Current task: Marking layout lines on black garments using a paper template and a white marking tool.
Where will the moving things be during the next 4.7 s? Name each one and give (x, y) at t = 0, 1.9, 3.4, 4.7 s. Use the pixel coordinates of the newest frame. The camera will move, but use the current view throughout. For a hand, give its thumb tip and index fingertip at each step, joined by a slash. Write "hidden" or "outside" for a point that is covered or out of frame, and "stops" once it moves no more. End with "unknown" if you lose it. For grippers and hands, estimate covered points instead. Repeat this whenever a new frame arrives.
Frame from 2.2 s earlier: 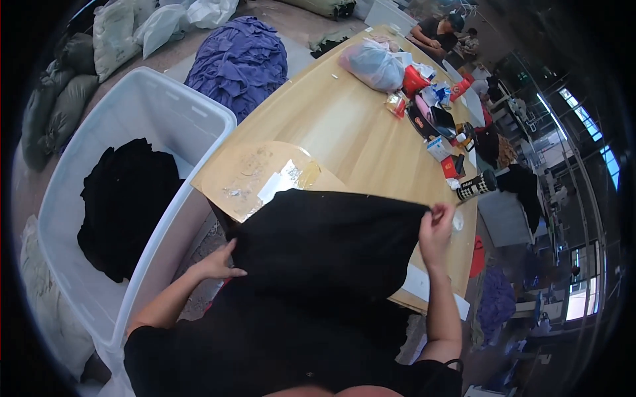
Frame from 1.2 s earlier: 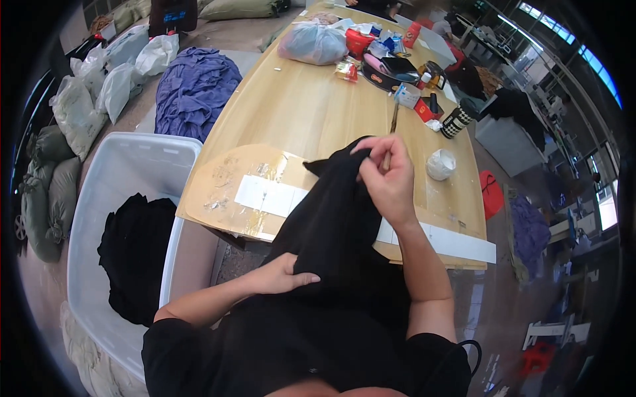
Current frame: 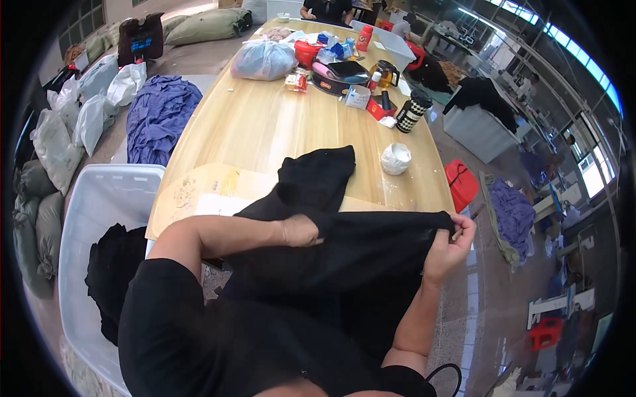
black knit garment: (333, 233) (285, 177) (307, 198) (312, 180)
thin marking brush: (456, 233) (390, 215) (404, 222) (287, 204)
left hand: (323, 240)/(322, 232) (213, 204)/(211, 208) (371, 258)/(383, 245) (385, 265)/(392, 249)
right hand: (443, 220)/(451, 219) (388, 237)/(377, 225) (398, 238)/(392, 225) (298, 224)/(299, 225)

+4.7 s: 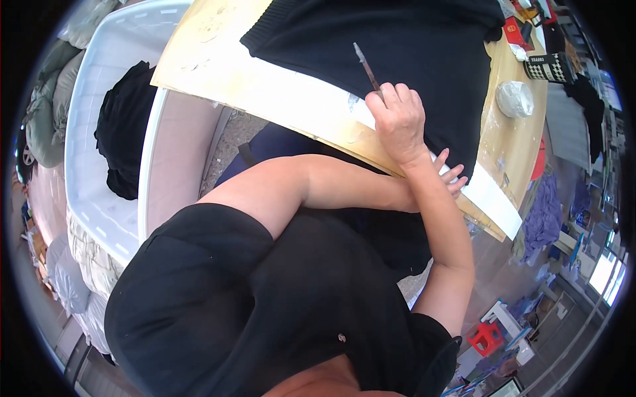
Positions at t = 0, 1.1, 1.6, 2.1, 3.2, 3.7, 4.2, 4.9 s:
black knit garment: (407, 55) (372, 54) (379, 49) (375, 68) (380, 72) (377, 70) (380, 63) (396, 41)
thin marking brush: (370, 73) (447, 91) (542, 114) (526, 96) (478, 182) (461, 156) (434, 115) (351, 61)
left hand: (441, 200)/(458, 190) (444, 200)/(459, 188) (427, 209)/(453, 191) (432, 209)/(456, 192) (433, 204)/(456, 191) (436, 199)/(451, 188) (454, 202)/(461, 197) (444, 185)/(457, 174)
right hand: (374, 106)/(376, 108) (415, 119)/(408, 96) (544, 119)/(542, 111) (530, 95)/(530, 97) (486, 184)/(488, 185) (464, 154)/(469, 154) (437, 114)/(441, 110) (347, 58)/(355, 50)

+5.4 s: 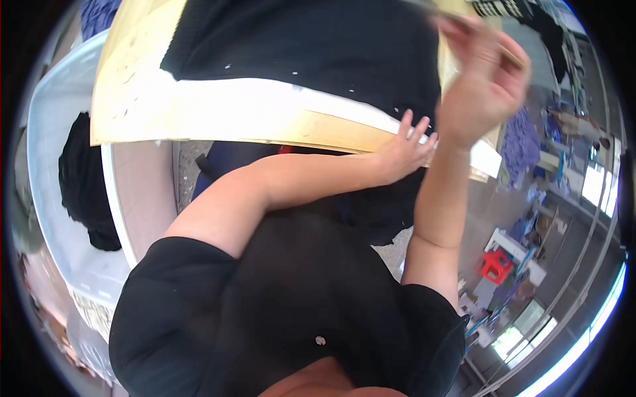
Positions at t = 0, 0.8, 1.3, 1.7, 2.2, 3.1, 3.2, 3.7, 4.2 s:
black knit garment: (313, 45) (320, 36) (326, 19) (330, 30) (333, 12) (319, 38) (322, 39) (322, 28) outside
thin marking brush: (467, 30) (453, 70) (453, 70) (440, 65) (492, 50) (460, 111) (452, 119) (444, 110) (514, 66)
left hand: (419, 158)/(434, 143) (408, 162)/(425, 150) (407, 168)/(429, 153) (412, 166)/(432, 151) (409, 168)/(430, 155) (408, 163)/(431, 150) (410, 164)/(431, 152) (409, 163)/(425, 149) (412, 121)/(458, 87)
right hand: (483, 35)/(480, 32) (428, 106)/(431, 99) (428, 85)/(432, 91) (441, 67)/(439, 62) (499, 45)/(499, 47) (480, 115)/(482, 113) (461, 122)/(466, 119) (453, 112)/(459, 112) (507, 73)/(533, 77)

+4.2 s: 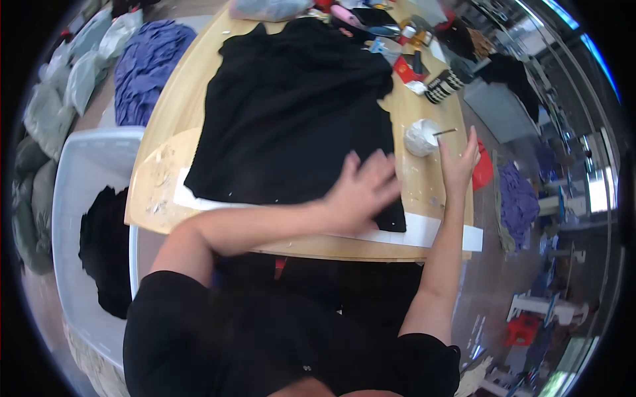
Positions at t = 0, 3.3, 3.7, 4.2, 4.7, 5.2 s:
stack of black garments: hidden (390, 299) (390, 299) (390, 299) (390, 299) (377, 301)
left hand: (365, 219)/(392, 178) (398, 320)/(410, 310) (365, 299)/(373, 292) (358, 305)/(362, 299) unknown
right hand: (440, 143)/(465, 131) (342, 301)/(336, 295) (353, 307)/(348, 301) (344, 307)/(338, 304) (376, 312)/(373, 308) (362, 307)/(361, 304)

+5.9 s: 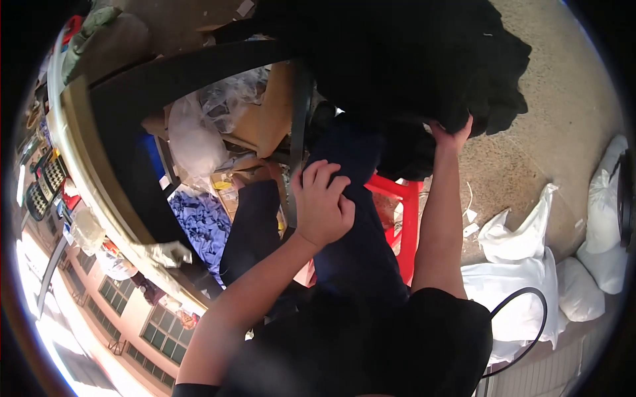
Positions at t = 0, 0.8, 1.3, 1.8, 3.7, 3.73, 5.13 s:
stack of black garments: (417, 69) (284, 385) (283, 284) (293, 309) (257, 345) (257, 345) (258, 374)
left hand: (341, 200)/(346, 185) (213, 390)/(235, 376) (262, 291)/(263, 277) (276, 308)/(277, 304) (265, 346)/(260, 338) (267, 346)/(261, 339) (238, 373)/(233, 371)
right hand: (466, 114)/(453, 102) outside/(254, 384) (303, 345)/(301, 337) (267, 322)/(251, 311) (190, 293)/(170, 284) (192, 290)/(171, 280) (220, 363)/(210, 352)

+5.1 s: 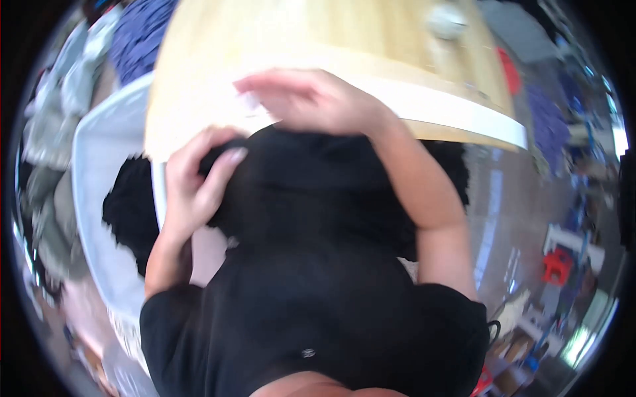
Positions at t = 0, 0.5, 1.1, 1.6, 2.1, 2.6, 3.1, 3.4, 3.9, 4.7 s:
thin marking brush: hidden hidden hidden hidden hidden (453, 22) (454, 19) (463, 22) (477, 79) (423, 93)
black knit garment: (303, 164) (298, 163) (299, 139) (332, 160) (326, 137) (316, 134) (315, 139) (315, 138) (315, 135) (307, 137)
left hand: (232, 155)/(231, 141) (211, 128)/(211, 125) (220, 100)/(217, 98) (280, 78)/(279, 58) (432, 142)/(438, 119) (431, 149)/(437, 120) stops
right hand: (266, 108)/(250, 79) (461, 138)/(456, 127) (435, 101)/(439, 101) (439, 114)/(449, 111) (441, 115)/(450, 110) (458, 41)/(473, 34) (454, 16)/(455, 19) (469, 13)/(466, 15) (496, 80)/(494, 80) (424, 95)/(428, 93)

